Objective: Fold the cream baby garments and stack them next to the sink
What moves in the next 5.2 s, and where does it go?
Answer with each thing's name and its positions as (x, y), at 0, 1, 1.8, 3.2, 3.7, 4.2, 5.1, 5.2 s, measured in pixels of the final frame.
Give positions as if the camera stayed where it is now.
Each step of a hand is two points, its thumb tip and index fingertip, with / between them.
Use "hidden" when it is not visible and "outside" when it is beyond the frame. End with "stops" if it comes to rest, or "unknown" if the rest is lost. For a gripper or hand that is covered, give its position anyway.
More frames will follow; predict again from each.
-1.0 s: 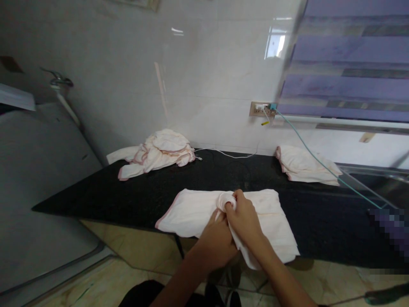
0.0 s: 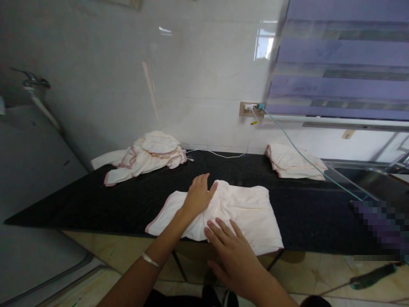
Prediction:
cream pink-trimmed garment: (229, 215) (242, 214) (244, 220) (287, 165) (295, 157) stops
left hand: (215, 185)/(210, 176) (229, 184)/(228, 175) (228, 194)/(214, 198) (275, 157)/(271, 152) (282, 149)/(279, 145) unknown
right hand: (213, 262)/(204, 229) (219, 235)/(214, 215) (268, 204)/(273, 215) (298, 158)/(300, 158) (306, 149)/(313, 148) (297, 154)/(303, 147) (242, 185)/(250, 192) (242, 185)/(249, 193)

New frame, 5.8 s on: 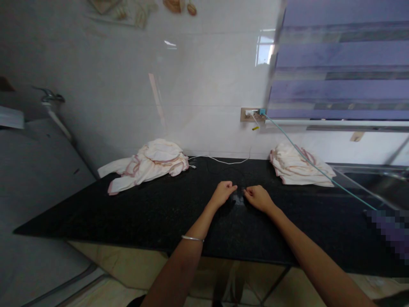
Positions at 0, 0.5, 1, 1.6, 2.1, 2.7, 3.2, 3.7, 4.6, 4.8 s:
cream pink-trimmed button shirt: (161, 152) (161, 152) (161, 152) (156, 152) (174, 133) (207, 221) (216, 217) (246, 217) (242, 205) (240, 206)
right hand: (245, 192)/(250, 200) (245, 193)/(248, 199) (244, 192)/(248, 199) (244, 192)/(249, 200) (243, 192)/(248, 199) (255, 174)/(241, 182) (254, 176)/(250, 180) unknown

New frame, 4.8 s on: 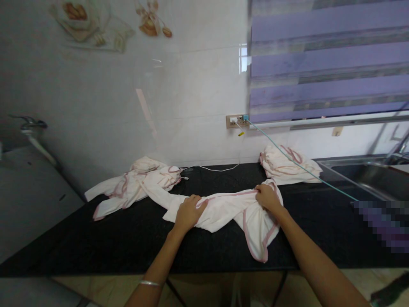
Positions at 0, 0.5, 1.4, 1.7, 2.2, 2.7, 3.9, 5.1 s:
cream pink-trimmed button shirt: (235, 213) (230, 220) (237, 271) (231, 265) (246, 255) (244, 260) (246, 258) (233, 266)
left hand: (206, 201)/(202, 204) (201, 204)/(190, 218) (196, 178)/(209, 185) (202, 174)/(213, 178) (225, 234)/(228, 226) (219, 198)/(217, 193) (207, 191)/(207, 198) (193, 191)/(198, 200)
right hand: (260, 195)/(254, 195) (246, 199)/(255, 212) (246, 229)/(250, 218) (227, 228)/(222, 223) (266, 188)/(256, 187) (264, 207)/(263, 196) (270, 225)/(264, 218) (301, 221)/(293, 224)

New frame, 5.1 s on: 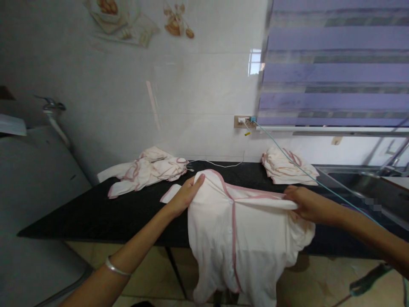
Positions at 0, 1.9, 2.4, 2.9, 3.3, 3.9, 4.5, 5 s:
cream pink-trimmed button shirt: (238, 237) (243, 225) (293, 250) (225, 288) (235, 249) (235, 230) (234, 233) (232, 230)
left hand: (207, 176)/(208, 186) (155, 115)/(145, 149) (53, 146)/(63, 162) (117, 83)/(119, 125) (161, 113)/(165, 142) (204, 148)/(201, 153) (218, 172)/(213, 176) (212, 168)/(207, 172)
right hand: (295, 211)/(289, 213) (372, 108)/(357, 136) unknown

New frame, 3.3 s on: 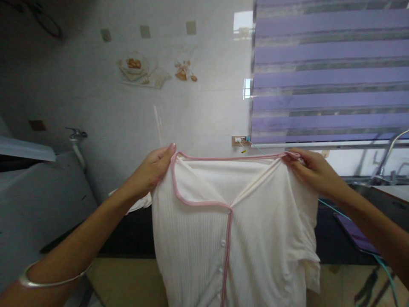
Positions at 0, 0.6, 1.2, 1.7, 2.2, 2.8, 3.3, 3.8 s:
cream pink-trimmed button shirt: (231, 239) (235, 236) (237, 246) (236, 244) (234, 241) (233, 233) stops
left hand: (180, 148)/(181, 166) (207, 167)/(205, 171) (219, 187)/(216, 191) (214, 184)/(209, 187) (215, 183)/(212, 183) (227, 207)/(226, 200) (220, 204)/(221, 199) (208, 196)/(204, 193)
right hand: (284, 159)/(288, 168) (263, 163)/(262, 167) (249, 188)/(253, 191) (247, 182)/(252, 184) (245, 180)/(248, 178) (231, 202)/(233, 194) (249, 204)/(247, 199) (253, 199)/(253, 193)

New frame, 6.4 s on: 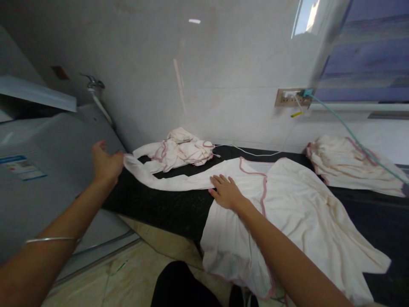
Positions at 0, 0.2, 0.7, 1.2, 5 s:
cream pink-trimmed button shirt: (275, 220) (274, 219) (275, 222) (273, 221) (266, 221)
left hand: (125, 155)/(110, 142) (173, 172)/(177, 166) (194, 188)/(190, 188) (188, 195)/(189, 191) (233, 179)/(230, 171)
right hand: (209, 190)/(210, 178) (209, 190)/(210, 180) (213, 189)/(215, 175) (213, 190)/(215, 177) (301, 173)/(300, 172)

